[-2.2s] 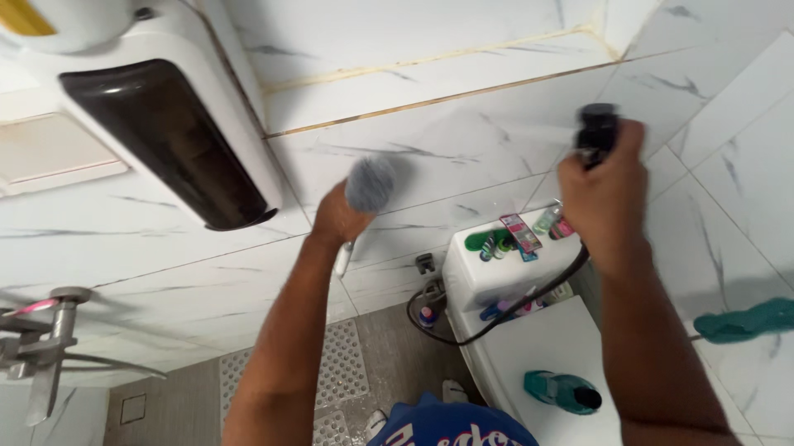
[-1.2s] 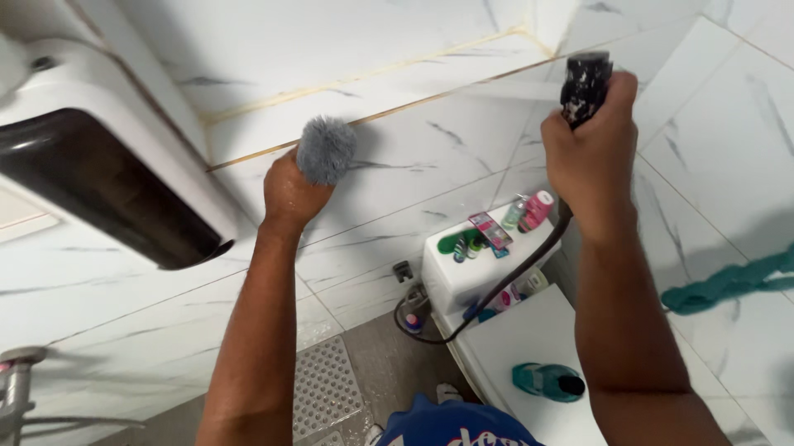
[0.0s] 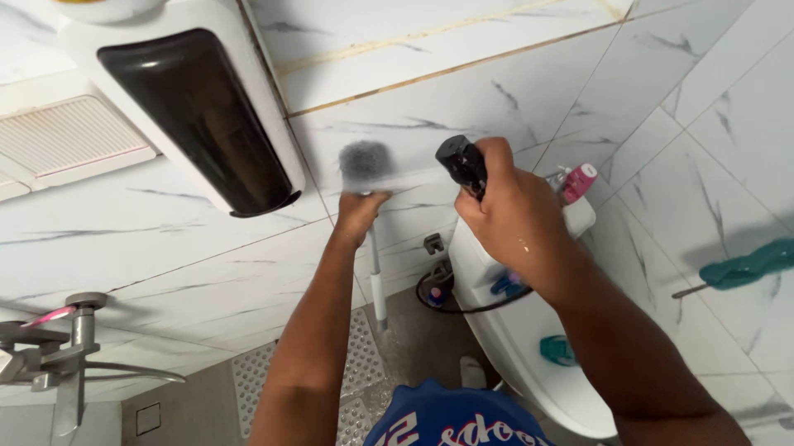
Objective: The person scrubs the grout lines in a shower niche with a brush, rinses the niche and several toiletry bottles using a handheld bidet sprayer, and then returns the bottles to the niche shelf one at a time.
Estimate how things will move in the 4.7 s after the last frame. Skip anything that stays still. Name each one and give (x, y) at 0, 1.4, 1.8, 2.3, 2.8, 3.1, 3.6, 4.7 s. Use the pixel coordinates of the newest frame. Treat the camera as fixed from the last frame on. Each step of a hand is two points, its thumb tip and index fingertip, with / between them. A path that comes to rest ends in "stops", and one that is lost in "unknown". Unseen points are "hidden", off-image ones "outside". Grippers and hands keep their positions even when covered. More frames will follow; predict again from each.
gray scrub brush with white handle: (370, 223) (439, 228) (483, 265) (473, 270) (425, 260) (416, 274) (394, 348) (394, 348)
black handheld bidet sprayer: (465, 170) (481, 253) (542, 286) (537, 275) (461, 263) (456, 274) (637, 404) (638, 351)
Listerine mouthwash bottle: (560, 351) (560, 351) (560, 351) (560, 351) (560, 351) (560, 351) (572, 362) (674, 304)
left hand: (392, 193)/(383, 191) (459, 233)/(434, 194) (494, 278)/(482, 250) (480, 278)/(463, 255) (434, 267)/(418, 249) (428, 289)/(423, 265) (559, 368)/(581, 341) (742, 302)/(742, 271)
right hand: (472, 183)/(493, 147) (471, 257)/(485, 231) (529, 287)/(533, 281) (525, 271)/(527, 272) (453, 266)/(459, 257) (447, 276)/(458, 269) (637, 398)/(625, 396) (650, 331)/(631, 329)

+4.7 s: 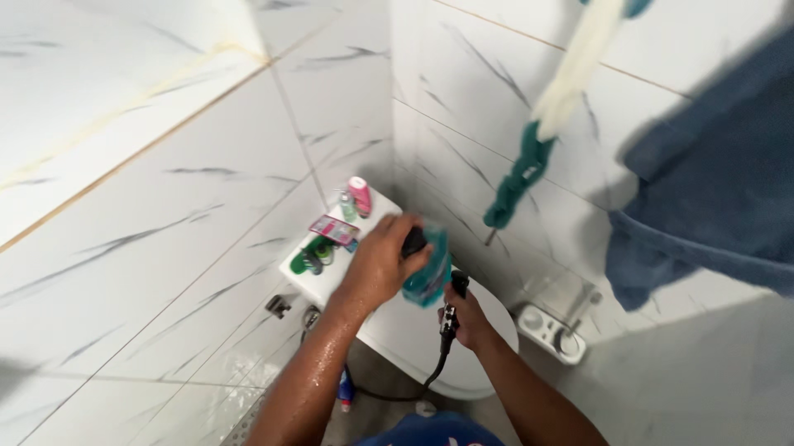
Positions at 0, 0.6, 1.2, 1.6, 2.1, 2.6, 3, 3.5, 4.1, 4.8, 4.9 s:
black handheld bidet sprayer: (453, 304) (326, 291) (300, 181) (232, 187) outside outside (56, 223) outside outside outside outside
Listerine mouthwash bottle: (424, 264) (263, 228) (201, 133) (81, 124) outside outside outside outside outside outside outside
left hand: (427, 250)/(416, 225) (237, 217)/(214, 198) (215, 168)/(213, 139) (98, 151)/(78, 122) outside outside (7, 185)/outside outside outside outside outside
right hand: (448, 283)/(443, 287) (323, 265)/(314, 269) (291, 169)/(291, 165) (214, 189)/(219, 145) outside outside (18, 225)/(30, 171) outside outside outside outside

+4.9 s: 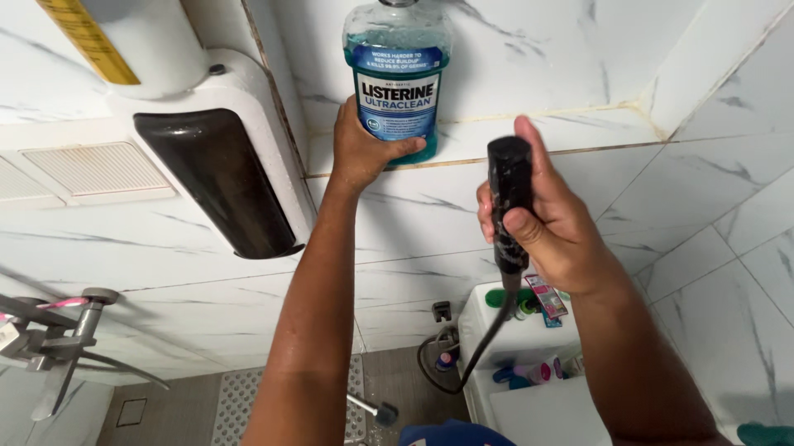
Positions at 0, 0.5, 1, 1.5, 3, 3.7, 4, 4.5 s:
black handheld bidet sprayer: (510, 202) (499, 111) (488, 173) (495, 238) (627, 345) (590, 300) (520, 248) (396, 172)
Listerine mouthwash bottle: (397, 81) (395, 79) (388, 78) (365, 95) hidden (349, 71) stops
pink and red sachets: (546, 297) (546, 297) (546, 297) hidden (559, 296) (565, 284) (467, 258) (273, 131)
left hand: (426, 145)/(383, 93) (422, 141)/(373, 89) (411, 138)/(366, 90) (385, 146)/(323, 111) (553, 312)/(548, 315) (556, 268)/(548, 262) (464, 261)/(453, 241) (298, 155)/(285, 146)
right hand: (518, 215)/(529, 112) (520, 113)/(521, 17) (499, 172)/(502, 86) (488, 239)/(503, 179) (612, 333)/(617, 325) (564, 288)/(574, 281) (487, 237)/(498, 224) (360, 166)/(372, 145)

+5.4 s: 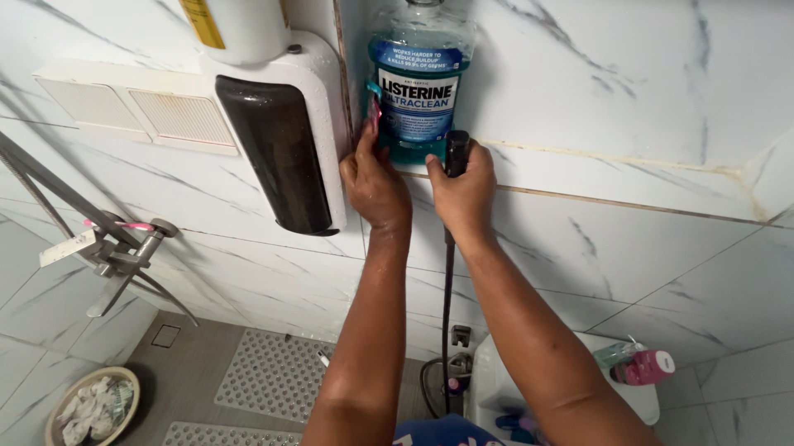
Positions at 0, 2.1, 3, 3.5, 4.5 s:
black handheld bidet sprayer: (455, 164) (355, 194) (183, 134) (173, 132) (286, 121)
white keratin jar with black lid and gold label: (236, 27) (236, 27) (236, 27) (236, 27) outside
small cream soap piece: hidden hidden (182, 66) (186, 58) (138, 61)
right hand: (430, 156)/(447, 148) (342, 179)/(365, 128) (153, 140)/(179, 58) (154, 154)/(162, 62) (267, 130)/(308, 51)

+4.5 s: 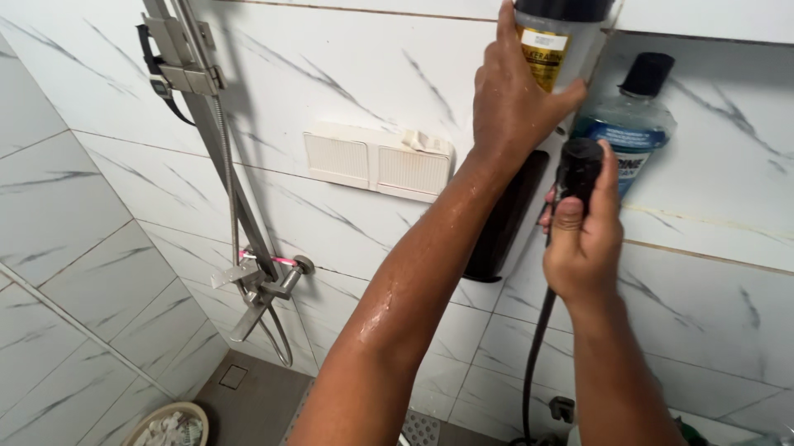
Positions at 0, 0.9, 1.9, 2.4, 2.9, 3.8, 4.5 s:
black handheld bidet sprayer: (574, 188) (672, 340) (478, 345) (448, 332) (474, 330) (533, 369) (559, 355)
white keratin jar with black lid and gold label: (555, 52) (618, 311) (445, 360) (413, 359) (411, 344) (469, 302) (494, 330)
left hand: (581, 83)/outside (592, 317)/(545, 241) (455, 380)/(427, 325) (423, 377)/(406, 326) (417, 339)/(393, 296) (442, 287)/(420, 260) (472, 312)/(453, 278)
right hand: (566, 194)/(602, 141) (699, 346)/(654, 285) (479, 340)/(462, 308) (441, 318)/(432, 292) (475, 321)/(462, 289) (546, 376)/(514, 339) (566, 368)/(536, 325)

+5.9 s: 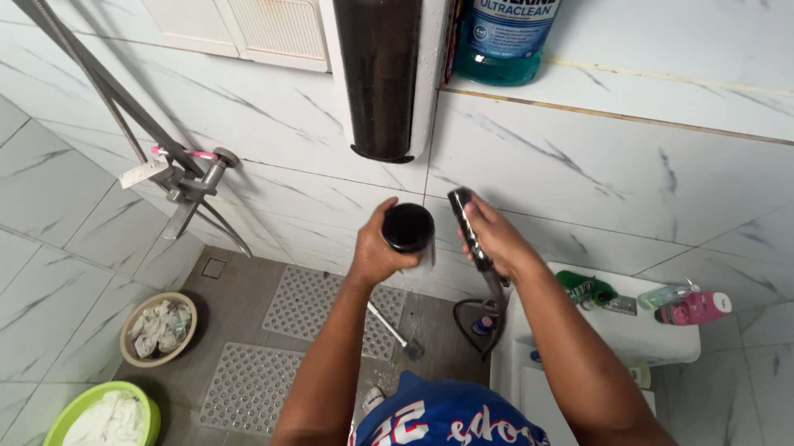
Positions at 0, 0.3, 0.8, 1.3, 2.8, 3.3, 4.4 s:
black handheld bidet sprayer: (470, 229) (461, 262) (463, 254) (486, 250) (415, 256) (362, 256) (375, 231)
white keratin jar with black lid and gold label: (408, 233) (420, 218) (418, 216) (456, 215) (357, 183) (322, 211) (348, 246)
left hand: (422, 254)/(399, 198) (419, 220)/(395, 178) (415, 199)/(386, 180) (456, 201)/(441, 155) (365, 193)/(356, 170) (331, 222)/(331, 202) (356, 276)/(339, 228)
right hand: (463, 212)/(460, 201) (464, 251)/(441, 244) (442, 258)/(459, 207) (492, 236)/(462, 219) (400, 290)/(416, 228) (362, 286)/(344, 228) (361, 216)/(357, 187)

